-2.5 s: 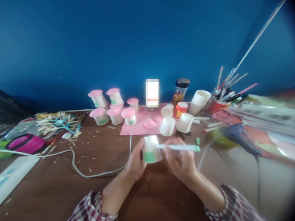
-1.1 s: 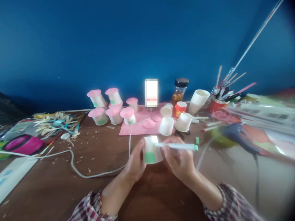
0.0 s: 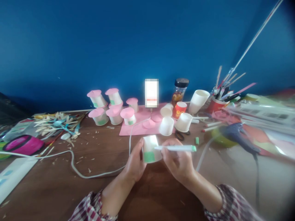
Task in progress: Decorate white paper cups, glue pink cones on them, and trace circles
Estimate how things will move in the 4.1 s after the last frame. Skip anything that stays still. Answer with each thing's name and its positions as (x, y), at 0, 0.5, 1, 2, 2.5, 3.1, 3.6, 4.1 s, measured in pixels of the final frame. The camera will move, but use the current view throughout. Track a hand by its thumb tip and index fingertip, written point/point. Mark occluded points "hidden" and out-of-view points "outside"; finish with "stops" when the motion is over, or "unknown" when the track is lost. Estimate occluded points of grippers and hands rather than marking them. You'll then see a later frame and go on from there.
green marker pen: (176, 148) (177, 145) (181, 146) (180, 144) (179, 144) (179, 143) (180, 143) (182, 145)
right hand: (164, 149)/(164, 149) (165, 147)/(165, 147) (167, 146)/(168, 145) (168, 144)/(168, 143) (166, 145)/(166, 144) (167, 143)/(167, 144) stops

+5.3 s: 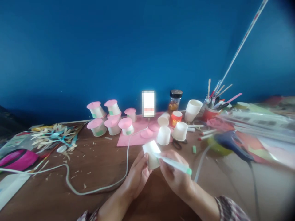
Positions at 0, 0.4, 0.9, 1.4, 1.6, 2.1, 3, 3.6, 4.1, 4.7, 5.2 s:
green marker pen: (174, 163) (173, 172) (175, 165) (175, 165) (175, 165) (175, 164) (175, 164) (174, 164) (175, 165) (174, 166) (175, 163)
left hand: (148, 152)/(156, 151) (149, 154)/(156, 151) (150, 153)/(156, 152) (149, 153)/(153, 150) (149, 153)/(153, 150) (149, 153)/(152, 149) stops

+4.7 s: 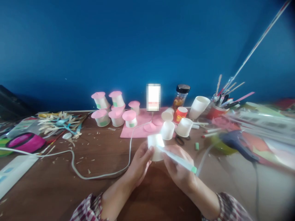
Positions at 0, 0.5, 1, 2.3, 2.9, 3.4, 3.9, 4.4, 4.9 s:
green marker pen: (178, 160) (179, 157) (179, 155) (178, 158) (178, 157) (179, 156) (181, 154) stops
right hand: (164, 153)/(163, 151) (166, 151)/(164, 149) (167, 150)/(165, 148) (166, 151)/(164, 149) (166, 152)/(164, 150) (166, 150)/(165, 150) (168, 149)/(167, 148) (169, 149)/(169, 146) (169, 149)/(167, 149)

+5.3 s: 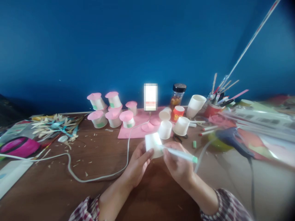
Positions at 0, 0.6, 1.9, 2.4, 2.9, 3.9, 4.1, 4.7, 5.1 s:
white paper cup with green marks: (154, 145) (154, 145) (153, 145) (149, 142) (148, 141) (148, 144) (147, 146) (149, 147) (149, 149)
green marker pen: (179, 154) (177, 155) (182, 151) (184, 153) (183, 151) (168, 171) (167, 174) (186, 165) (186, 155)
left hand: (153, 148)/(153, 140) (153, 149)/(154, 141) (152, 148)/(152, 140) (143, 143)/(150, 142) (142, 142)/(150, 141) (151, 154)/(149, 159) (152, 152)/(150, 157) (156, 153)/(154, 156) (155, 148)/(153, 154)
right hand: (166, 150)/(165, 148) (164, 150)/(162, 149) (168, 148)/(167, 146) (170, 149)/(169, 141) (170, 149)/(168, 144) (160, 158)/(155, 152) (158, 163)/(152, 156) (171, 158)/(168, 155) (174, 153)/(172, 149)

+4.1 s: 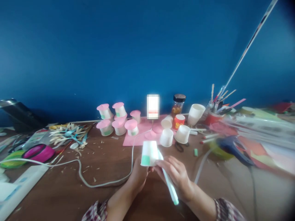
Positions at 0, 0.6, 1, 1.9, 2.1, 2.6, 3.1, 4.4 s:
green marker pen: (169, 180) (185, 172) (185, 163) (181, 159) (180, 161) (177, 167) stops
left hand: (155, 160)/(153, 164) (158, 160)/(157, 163) (158, 156)/(155, 161) (156, 155)/(154, 158) (156, 156)/(154, 158) (154, 153)/(154, 155) (156, 154)/(154, 155) (157, 154)/(154, 156)
right hand: (160, 169)/(155, 163) (172, 165)/(169, 162) (175, 160)/(173, 156) (171, 158)/(169, 157) (170, 161)/(169, 157) (166, 165)/(164, 165) stops

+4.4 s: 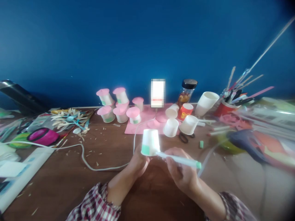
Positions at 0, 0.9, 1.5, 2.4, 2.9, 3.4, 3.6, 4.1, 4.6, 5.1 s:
white paper cup with green marks: (150, 143) (150, 143) (151, 143) (150, 143) (150, 143) (149, 143) (150, 143) (150, 143) (144, 138) (147, 137)
green marker pen: (180, 160) (179, 159) (180, 158) (181, 156) (180, 156) (180, 155) (183, 155) (182, 155) (189, 149) (182, 155)
left hand: (159, 145)/(156, 146) (159, 145)/(156, 147) (159, 145)/(157, 146) (160, 149)/(156, 146) (160, 147)/(156, 144) (159, 147)/(157, 145) (160, 147)/(158, 146) (160, 147)/(158, 146) (153, 141)/(150, 137) (156, 144)/(152, 139)
right hand: (168, 158)/(165, 157) (168, 157)/(165, 157) (168, 156)/(166, 156) (169, 154)/(168, 154) (169, 154)/(168, 155) (170, 154)/(169, 155) (172, 153)/(170, 153) (171, 153)/(170, 154) (179, 146)/(177, 143) (173, 150)/(169, 142)

